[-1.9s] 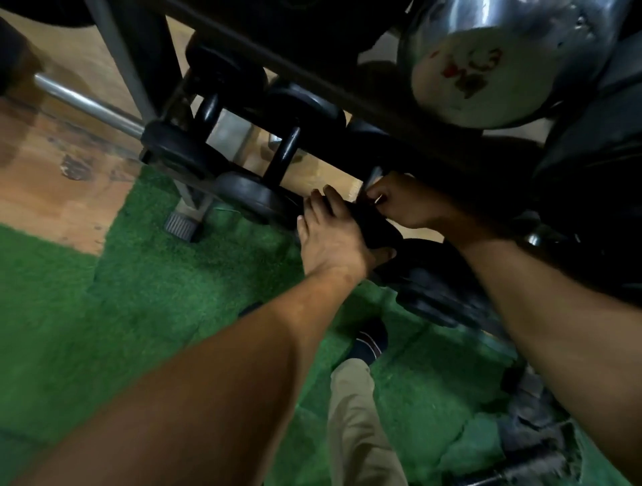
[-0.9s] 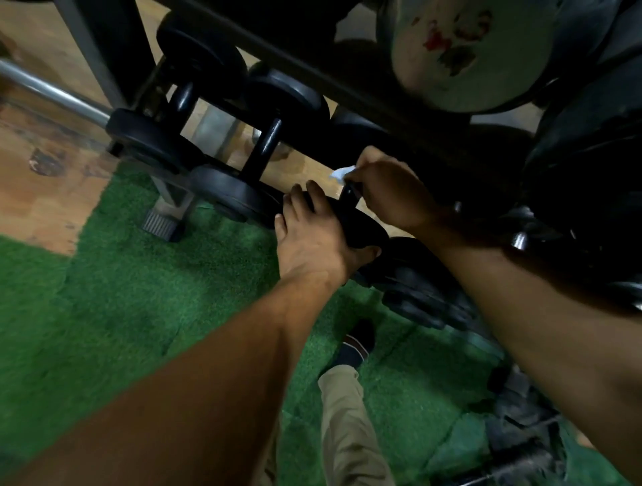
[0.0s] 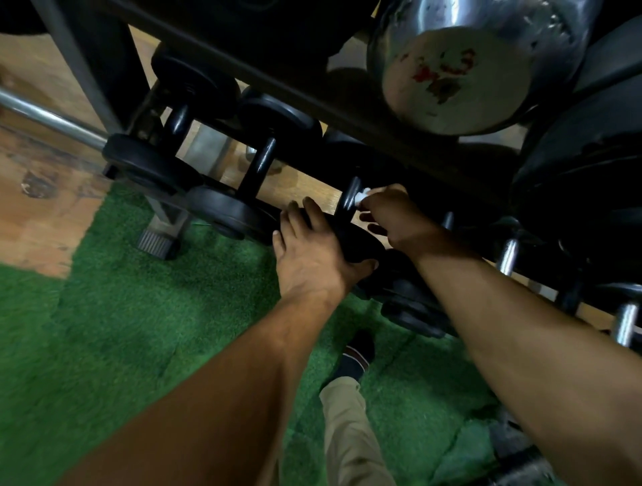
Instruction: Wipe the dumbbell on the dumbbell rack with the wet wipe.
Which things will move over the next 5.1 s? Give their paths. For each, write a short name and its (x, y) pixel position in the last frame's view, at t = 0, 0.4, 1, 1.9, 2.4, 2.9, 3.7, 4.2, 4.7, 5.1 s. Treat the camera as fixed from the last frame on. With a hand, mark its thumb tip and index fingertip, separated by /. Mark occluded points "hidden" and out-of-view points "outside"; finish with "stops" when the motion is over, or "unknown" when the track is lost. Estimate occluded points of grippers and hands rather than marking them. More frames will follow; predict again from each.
white wet wipe: (363, 197) (360, 213) (361, 210) (328, 180) (328, 205) (358, 216) (382, 188) (452, 230) (478, 248) (458, 234)
left hand: (379, 261)/(303, 196) (378, 261)/(302, 197) (377, 261)/(302, 196) (377, 260)/(301, 197) (377, 259)/(301, 198) (379, 260)/(302, 198) (379, 261)/(303, 198) (380, 261)/(302, 196) (464, 294)/(398, 232) (486, 315)/(425, 243)
right hand: (357, 199)/(357, 197) (348, 224)/(353, 230) (355, 227)/(351, 234) (339, 182)/(345, 186) (340, 209)/(330, 220) (357, 232)/(354, 235) (386, 200)/(383, 194) (453, 227)/(453, 228) (476, 254)/(487, 245) (457, 259)/(445, 254)

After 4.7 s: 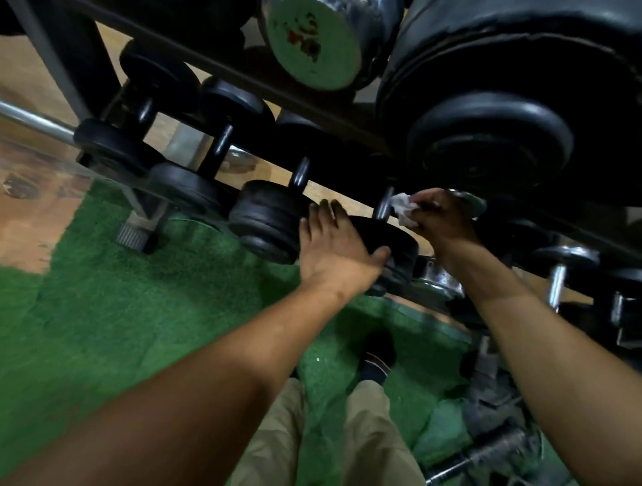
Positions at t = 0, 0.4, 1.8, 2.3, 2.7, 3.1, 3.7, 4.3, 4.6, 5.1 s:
white wet wipe: (403, 207) (390, 200) (394, 205) (395, 209) (390, 221) (402, 198) (368, 202) (373, 205) (401, 211) (396, 213)
left hand: (386, 242)/(330, 193) (415, 267)/(359, 206) stops
right hand: (403, 214)/(408, 203) (391, 222)/(380, 218) (402, 206)/(402, 210) (396, 215)/(397, 212) (391, 232)/(391, 230) (401, 206)/(404, 205) (375, 208)/(379, 208) (370, 209)/(375, 219) (406, 210)/(403, 213) (400, 216)/(398, 212)

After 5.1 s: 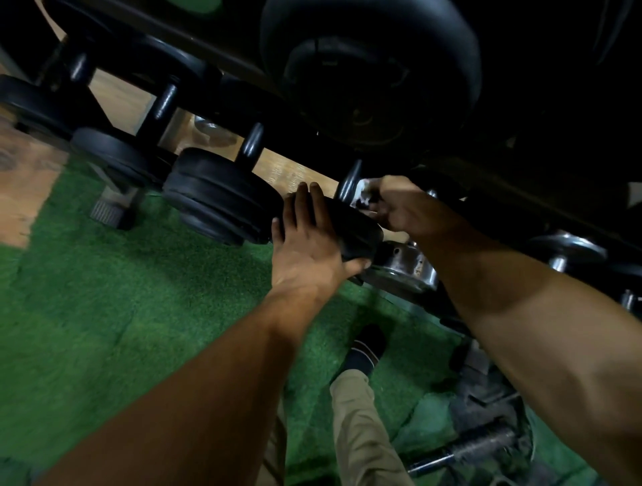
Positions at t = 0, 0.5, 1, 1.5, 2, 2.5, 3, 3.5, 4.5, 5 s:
white wet wipe: (362, 191) (379, 169) (427, 224) (439, 236) (442, 228) (413, 222) (417, 218) (420, 212) (421, 206) (441, 194)
left hand: (370, 258)/(309, 179) (371, 258)/(311, 179) (373, 260)/(314, 178) (383, 258)/(331, 192) (428, 281)/(397, 249) (431, 282)/(393, 237) (435, 280)/(400, 252) (434, 282)/(406, 264) (431, 291)/(387, 249) (434, 283)/(396, 236)
right hand: (368, 195)/(363, 189) (382, 179)/(383, 171) (427, 222)/(422, 221) (440, 234)/(439, 228) (447, 227)/(440, 226) (427, 233)/(413, 227) (428, 243)/(427, 232) (437, 227)/(423, 220) (440, 212)/(428, 207) (447, 198)/(446, 199)

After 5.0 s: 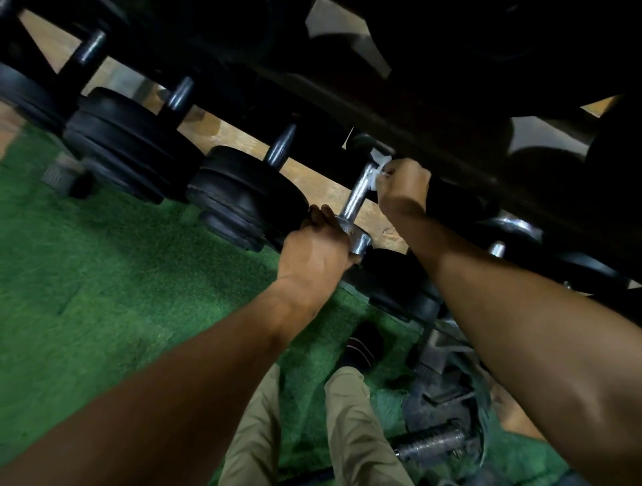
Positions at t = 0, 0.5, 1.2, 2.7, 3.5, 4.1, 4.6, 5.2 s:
white wet wipe: (378, 168) (373, 187) (359, 216) (328, 197) (354, 215) (372, 188) (414, 215) (433, 240)
left hand: (355, 255)/(318, 203) (357, 250)/(324, 196) (356, 252)/(323, 198) (353, 264)/(310, 210) (354, 263)/(314, 210) (354, 261)/(315, 213) (354, 259)/(316, 209) (446, 299)/(406, 239)
right hand: (382, 172)/(385, 174) (376, 198)/(368, 184) (358, 233)/(352, 230) (335, 198)/(341, 205) (360, 226)/(358, 229) (378, 191)/(378, 177) (423, 213)/(425, 201) (440, 247)/(432, 236)

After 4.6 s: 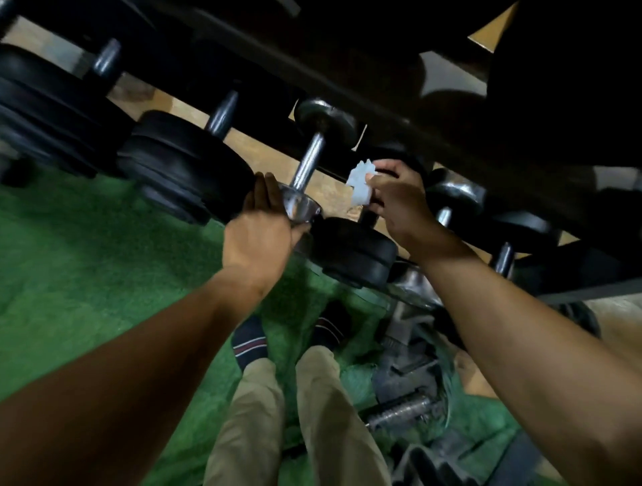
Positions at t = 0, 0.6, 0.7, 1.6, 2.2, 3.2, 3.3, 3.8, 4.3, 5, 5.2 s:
white wet wipe: (361, 181) (379, 205) (371, 214) (384, 186) (386, 210) (378, 222) (382, 215) (392, 180) (389, 200) (386, 227) (405, 237)
left hand: (303, 228)/(262, 178) (392, 261)/(352, 204) (391, 259)/(350, 200) (394, 257)/(345, 203) stops
right hand: (369, 179)/(371, 167) (386, 211)/(378, 201) (379, 215)/(374, 209) (372, 203)/(384, 199) (391, 211)/(384, 221) (377, 232)/(364, 230) (379, 226)/(367, 217) (403, 183)/(391, 176) (360, 203)/(373, 210) (393, 228)/(392, 235) (403, 237)/(406, 246)

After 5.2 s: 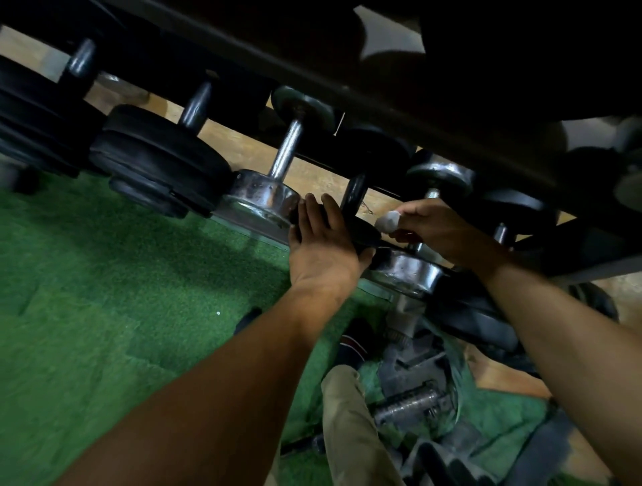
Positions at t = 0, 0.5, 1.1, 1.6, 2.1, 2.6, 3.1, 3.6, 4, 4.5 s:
white wet wipe: (387, 221) (425, 234) (426, 224) (419, 225) (435, 201) (435, 217) (426, 244) (444, 216) hidden hidden
left hand: (372, 246)/(320, 191) (410, 275)/(373, 219) (434, 280)/(394, 235) (434, 279)/(394, 235) (434, 279)/(392, 235) (436, 279)/(391, 235) (437, 279)/(393, 234) (436, 280)/(393, 235) (435, 281)/(389, 235) (435, 282)/(387, 235)
right hand: (384, 222)/(390, 231) (435, 243)/(425, 238) (436, 232)/(428, 225) (430, 234)/(418, 228) (446, 200)/(444, 191) (439, 222)/(433, 215) (413, 255)/(408, 255) (447, 221)/(447, 220) (434, 198)/(430, 199) (411, 237)/(415, 241)

